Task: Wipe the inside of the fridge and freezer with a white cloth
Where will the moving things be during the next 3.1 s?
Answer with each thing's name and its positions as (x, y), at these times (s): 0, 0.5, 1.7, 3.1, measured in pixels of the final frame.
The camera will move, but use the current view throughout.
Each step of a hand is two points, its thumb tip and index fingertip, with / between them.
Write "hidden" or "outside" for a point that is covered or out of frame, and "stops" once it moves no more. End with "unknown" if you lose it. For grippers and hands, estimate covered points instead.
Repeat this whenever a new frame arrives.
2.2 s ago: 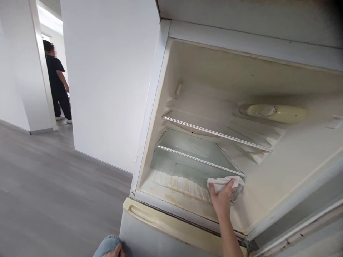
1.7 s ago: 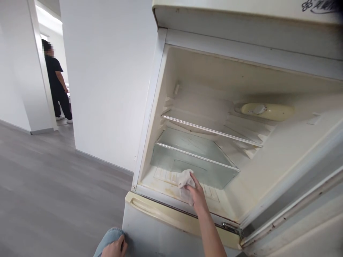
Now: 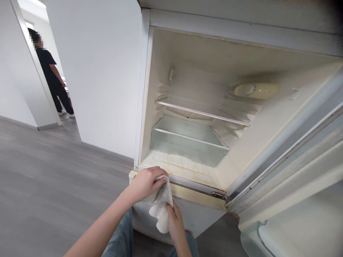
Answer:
white cloth: (162, 204) (158, 212) (170, 190) (156, 200)
left hand: (164, 177)/(167, 178) (164, 177)/(165, 178) (153, 173)/(153, 171) (155, 186)/(158, 185)
right hand: (165, 201)/(161, 194) (170, 200)/(161, 202) (202, 192)/(202, 190) (173, 193)/(175, 190)

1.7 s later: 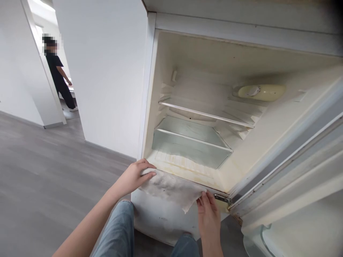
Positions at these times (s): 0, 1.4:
white cloth: (173, 190) (158, 199)
left hand: (155, 172)/(156, 171) (157, 186)/(161, 186)
right hand: (205, 193)/(204, 192) (176, 193)/(177, 191)

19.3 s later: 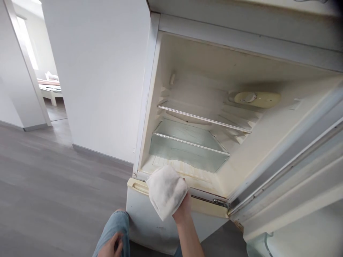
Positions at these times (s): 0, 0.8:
white cloth: (167, 191) (164, 227)
left hand: (124, 237)/(126, 234) (152, 220)/(159, 212)
right hand: (184, 178)/(166, 179) (188, 204)/(168, 204)

